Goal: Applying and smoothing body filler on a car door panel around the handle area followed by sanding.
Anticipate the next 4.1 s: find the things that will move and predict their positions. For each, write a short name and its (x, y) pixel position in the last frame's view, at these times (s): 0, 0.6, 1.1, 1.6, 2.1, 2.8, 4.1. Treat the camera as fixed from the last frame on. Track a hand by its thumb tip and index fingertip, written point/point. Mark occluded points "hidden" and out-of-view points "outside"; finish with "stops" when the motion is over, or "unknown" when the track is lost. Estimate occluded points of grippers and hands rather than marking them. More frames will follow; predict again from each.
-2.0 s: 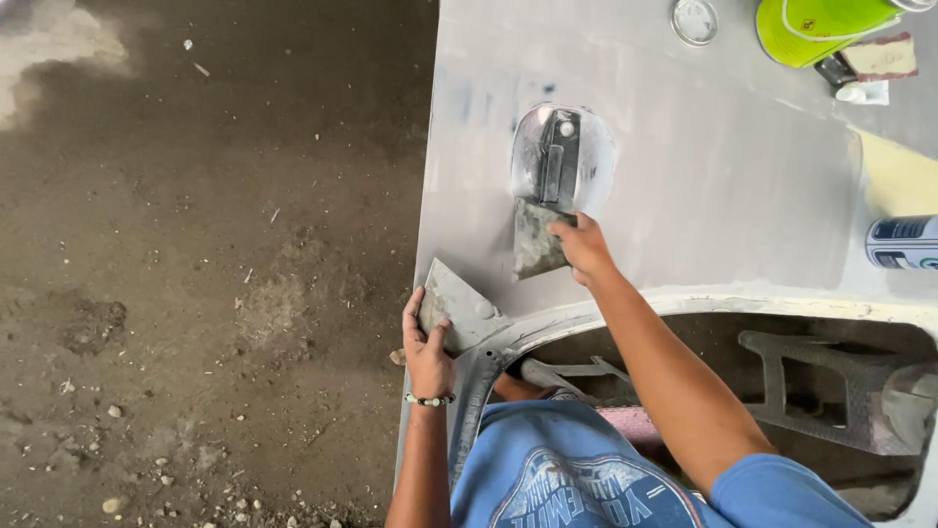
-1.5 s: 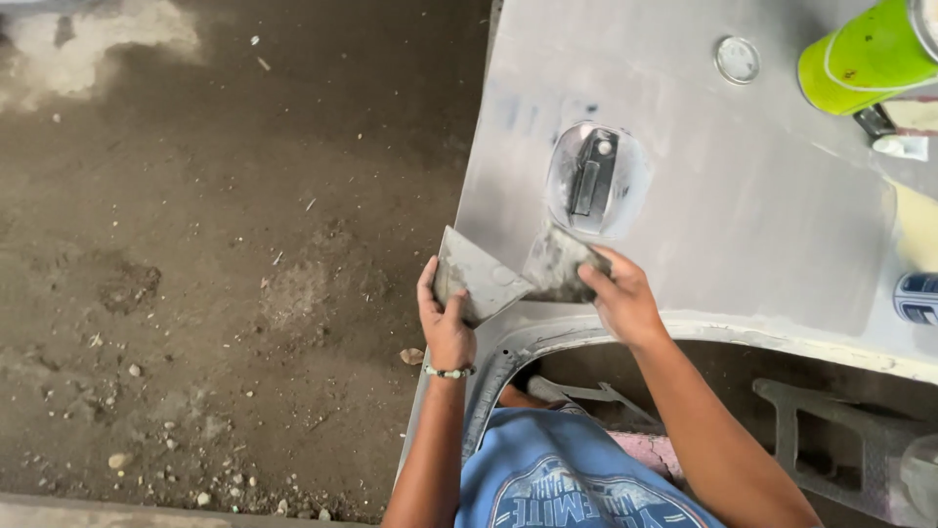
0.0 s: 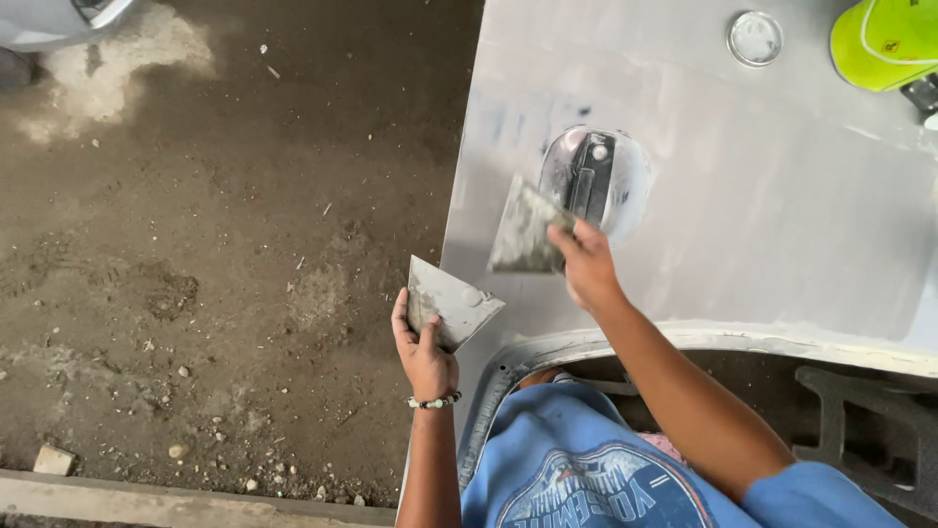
left hand: (437, 318)/(406, 289) (417, 342)/(388, 313) (423, 378)/(407, 349) (402, 392)/(384, 365) (393, 401)/(372, 373) (447, 388)/(429, 356) (356, 470)/(326, 448)
right hand: (556, 229)/(550, 220) (594, 352)/(593, 341) (608, 321)/(611, 305) (539, 285)/(513, 256) (659, 306)/(660, 310) (628, 300)/(650, 277) (498, 308)/(506, 277)

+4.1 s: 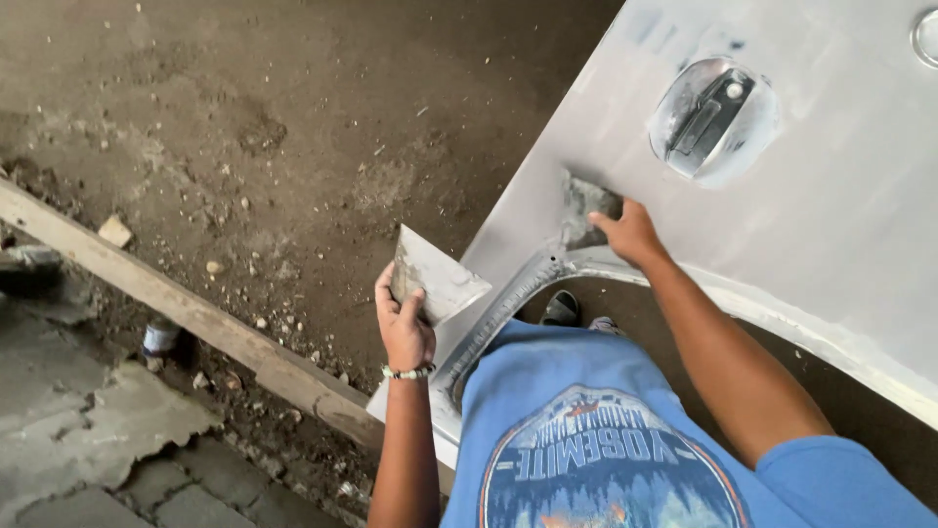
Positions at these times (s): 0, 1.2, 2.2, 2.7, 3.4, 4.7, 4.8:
left hand: (420, 294)/(399, 266) (378, 344)/(354, 328) (390, 474)/(364, 458) (365, 499)/(338, 485) (364, 485)/(332, 490) (435, 334)/(410, 311) (440, 328)/(412, 304)
right hand: (591, 215)/(605, 194) (587, 145)/(587, 142) (450, 224)/(449, 225) (401, 324)/(420, 325) (396, 356)/(389, 344) (450, 284)/(434, 274) (455, 271)/(439, 261)

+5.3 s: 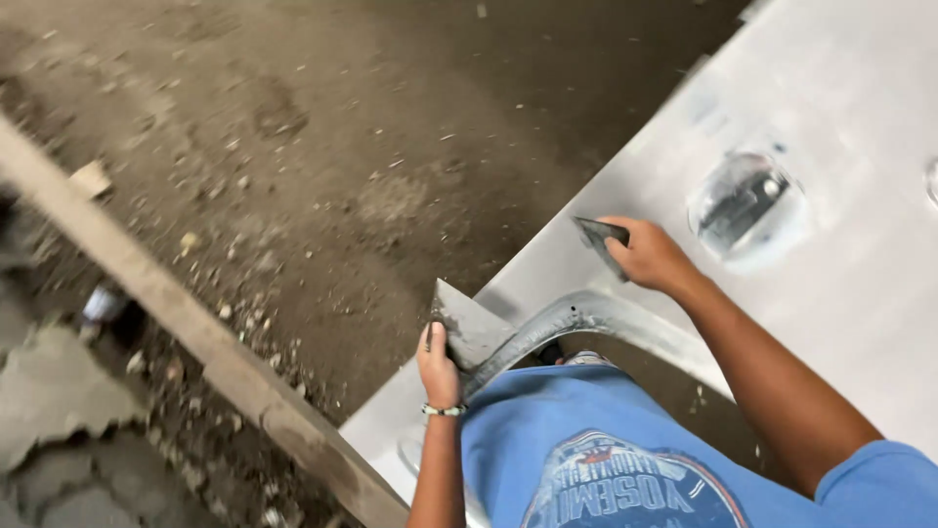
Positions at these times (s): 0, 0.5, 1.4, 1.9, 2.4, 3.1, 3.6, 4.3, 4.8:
left hand: (437, 325)/(449, 322) (486, 270)/(501, 268) (495, 274)/(488, 279) (479, 274)/(489, 264) (464, 278)/(474, 263) (479, 280)/(489, 267) (474, 280)/(485, 267) (477, 275)/(488, 263) (473, 274)/(483, 259)
right hand: (609, 242)/(593, 229) (633, 232)/(624, 211) (622, 226)/(615, 195) (560, 292)/(551, 255) (589, 266)/(580, 235) (621, 231)/(611, 202) (598, 237)/(587, 209) (617, 248)/(609, 216) (627, 237)/(619, 202)

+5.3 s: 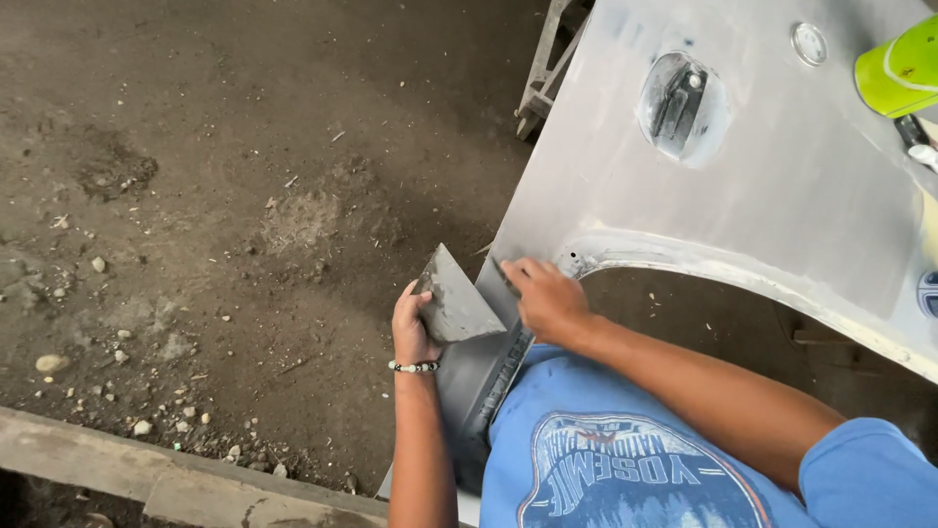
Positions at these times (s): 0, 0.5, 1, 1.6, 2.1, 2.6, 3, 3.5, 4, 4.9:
left hand: (425, 296)/(433, 276) (416, 302)/(422, 283) (417, 306)/(425, 287) (440, 279)/(443, 263) (439, 291)/(448, 276) (435, 295)/(446, 277) (415, 299)/(425, 280) (371, 321)/(380, 300) (356, 340)/(356, 309) (459, 271)/(457, 280)
right hand: (526, 300)/(505, 263) (577, 210)/(560, 187) (598, 157)/(577, 139) (546, 239)/(524, 212) (593, 162)/(569, 143) (577, 182)/(552, 161) (521, 259)/(497, 235) (478, 336)/(450, 309) (502, 294)/(476, 279) (565, 294)/(555, 266)

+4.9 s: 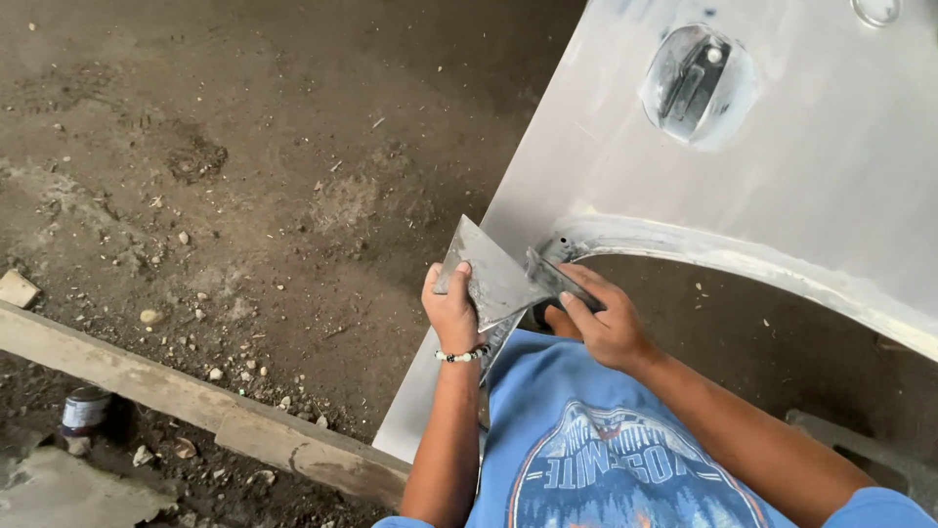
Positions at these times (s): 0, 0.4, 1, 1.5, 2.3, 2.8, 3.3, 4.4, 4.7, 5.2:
left hand: (463, 269)/(462, 278) (447, 257)/(445, 269) (424, 302)/(425, 306) (388, 315)/(389, 306) (409, 307)/(412, 306) (390, 321)/(393, 314) (413, 318)/(415, 317) (363, 396)/(359, 377) (393, 463)/(391, 440) (411, 429)/(411, 415)
right hand: (566, 299)/(558, 268) (568, 333)/(551, 308) (580, 264)/(568, 232) (531, 326)/(510, 299) (543, 311)/(534, 263) (534, 312)/(536, 256) (535, 311)/(528, 284) (481, 307)/(476, 297) (416, 332)/(401, 329) (423, 333)/(403, 333)

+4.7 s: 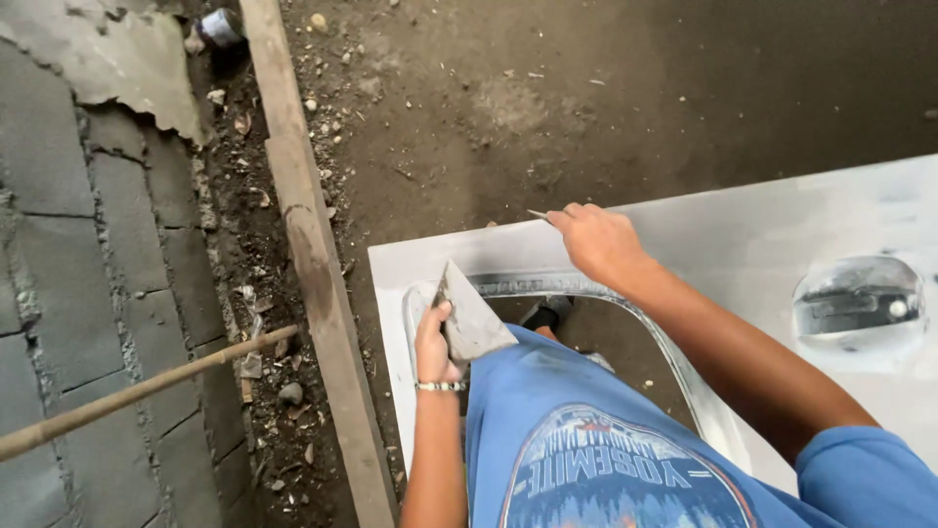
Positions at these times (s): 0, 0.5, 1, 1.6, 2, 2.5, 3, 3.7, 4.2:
left hand: (445, 305)/(453, 289) (468, 298)/(475, 289) (458, 281)/(464, 271) (447, 273)/(454, 270) (428, 288)/(433, 282) (429, 301)/(434, 292) (463, 294)/(467, 283) (509, 291)/(513, 282) (476, 295)/(479, 285)
right hand: (568, 237)/(557, 224) (560, 244)/(544, 229) (573, 309)/(554, 290) (542, 358)/(535, 337) (525, 261)/(516, 251) (665, 277)/(669, 263) (764, 257)/(770, 239) (681, 232)/(679, 221) (646, 218)/(640, 206)

